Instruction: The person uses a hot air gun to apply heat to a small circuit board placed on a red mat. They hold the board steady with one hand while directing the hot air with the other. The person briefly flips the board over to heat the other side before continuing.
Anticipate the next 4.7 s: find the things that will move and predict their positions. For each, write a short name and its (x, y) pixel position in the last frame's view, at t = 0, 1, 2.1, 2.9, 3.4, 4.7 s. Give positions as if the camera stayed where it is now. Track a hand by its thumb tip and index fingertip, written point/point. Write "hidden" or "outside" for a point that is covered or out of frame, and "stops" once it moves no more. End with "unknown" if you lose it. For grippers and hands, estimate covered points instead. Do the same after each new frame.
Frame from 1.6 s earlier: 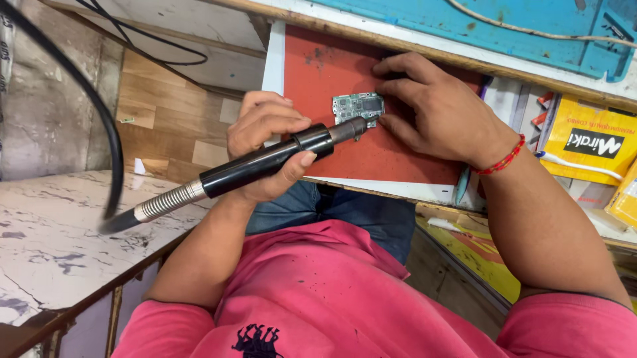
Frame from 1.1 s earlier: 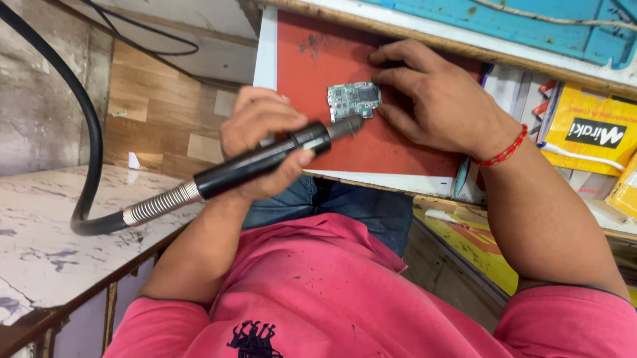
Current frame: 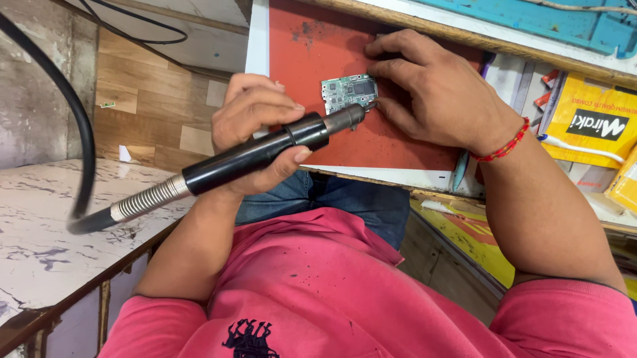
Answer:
black hot air gun: (251, 156) (240, 135) (244, 144) (243, 148) (239, 155) (243, 147)
left hand: (309, 153)/(296, 116) (296, 116)/(277, 89) (303, 123)/(287, 98) (302, 129)/(283, 103) (300, 148)/(286, 116) (306, 140)/(288, 106)

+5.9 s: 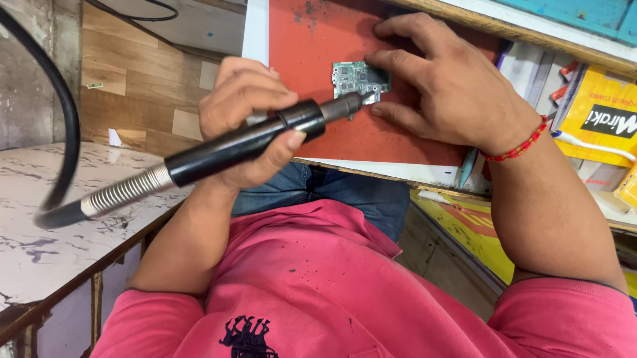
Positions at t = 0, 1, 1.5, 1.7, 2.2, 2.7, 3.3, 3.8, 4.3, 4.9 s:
black hot air gun: (241, 145) (234, 133) (231, 131) (230, 129) (234, 146) (243, 153) (222, 150) (248, 127) (251, 143) (236, 134)
left hand: (300, 125)/(285, 94) (297, 121)/(279, 93) (291, 119)/(278, 91) (285, 106)/(271, 85) (296, 137)/(285, 111) (301, 135)/(285, 107) (286, 126)/(275, 106) (309, 122)/(297, 88) (312, 123)/(298, 91) (294, 127)/(287, 96)
right hand: (383, 114)/(378, 61) (393, 103)/(388, 65) (399, 104)/(393, 68) (398, 102)/(392, 69) (399, 104)/(393, 69) (393, 100)/(384, 64) (398, 109)/(382, 74) (398, 91)/(389, 54) (394, 93)/(391, 55) (390, 102)/(394, 65)

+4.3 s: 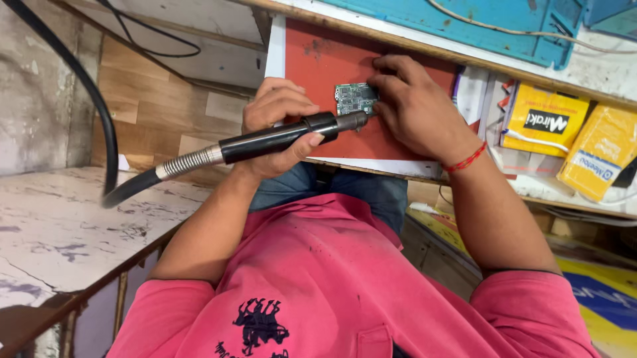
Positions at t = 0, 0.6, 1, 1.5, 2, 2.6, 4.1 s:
black hot air gun: (275, 139) (263, 134) (255, 115) (264, 130) (259, 119) (260, 131) (266, 129)
left hand: (320, 123)/(309, 101) (307, 127)/(300, 105) (294, 107)/(287, 90) (306, 126)/(299, 108) (301, 120)/(293, 102) (303, 122)/(294, 103) (307, 125)/(297, 102)
right hand: (379, 104)/(375, 76) (376, 111)/(378, 83) (373, 108)/(374, 79) (370, 112)/(372, 84) (364, 114)/(365, 86) (369, 107)/(371, 85) (375, 100)/(377, 82)

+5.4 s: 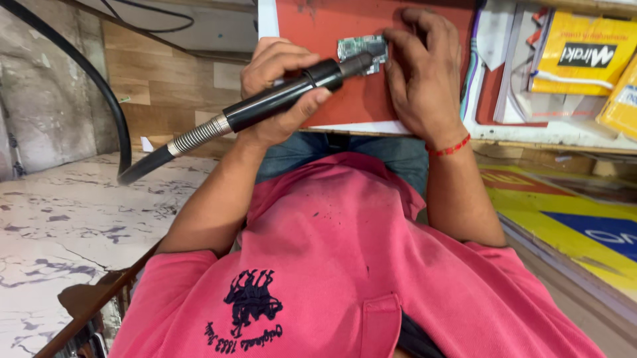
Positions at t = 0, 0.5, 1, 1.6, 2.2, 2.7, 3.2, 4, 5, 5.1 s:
black hot air gun: (279, 97) (271, 91) (270, 100) (262, 98) (265, 99) (260, 101) (272, 104) (277, 101) (277, 103) (267, 91)
left hand: (328, 97)/(313, 64) (324, 84)/(307, 58) (313, 83)/(299, 64) (306, 83)/(293, 63) (311, 91)/(300, 72) (308, 86)/(295, 65) (320, 94)/(305, 66) (327, 94)/(313, 69) (320, 88)/(311, 71) (317, 81)/(305, 63)
right hand: (389, 62)/(388, 38) (387, 64)/(381, 32) (390, 60)/(385, 28) (367, 77)/(378, 31) (372, 78)/(373, 33) (377, 75)/(380, 31) (390, 66)/(388, 35) (390, 64)/(387, 36) (391, 60)/(389, 28) (390, 59)/(388, 27)

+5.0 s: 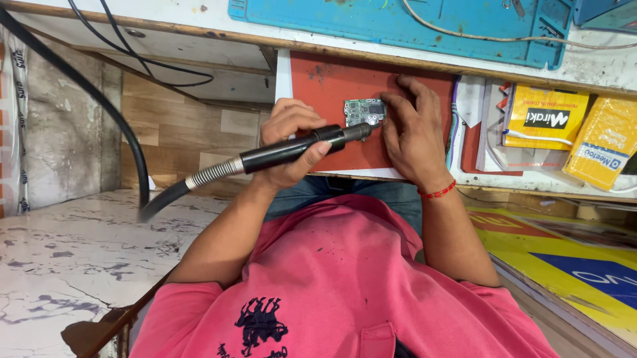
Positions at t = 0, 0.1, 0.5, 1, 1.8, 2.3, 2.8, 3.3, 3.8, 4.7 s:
black hot air gun: (289, 150) (281, 140) (291, 157) (288, 153) (288, 149) (284, 140) (285, 155) (290, 155) (296, 154) (287, 154)

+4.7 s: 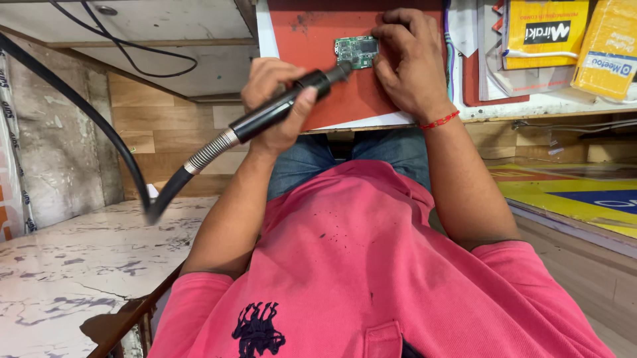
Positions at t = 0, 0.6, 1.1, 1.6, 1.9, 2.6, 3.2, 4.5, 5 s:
black hot air gun: (277, 108) (271, 98) (275, 89) (274, 90) (284, 95) (283, 99) (285, 91) (279, 92) (277, 90)
left hand: (309, 84)/(296, 72) (308, 72)/(294, 58) (314, 74)/(298, 57) (316, 72)/(297, 55) (322, 74)/(304, 56) (323, 80)/(307, 63) (326, 79)/(308, 64) (319, 76)/(304, 61) (321, 72)/(304, 57)
right hand: (377, 52)/(374, 25) (376, 52)/(373, 25) (388, 48)/(397, 2) (387, 44)/(383, 19) (384, 48)/(377, 23) (382, 49)/(375, 31) (377, 46)/(371, 28) (375, 50)/(371, 26) (372, 50)/(366, 19)

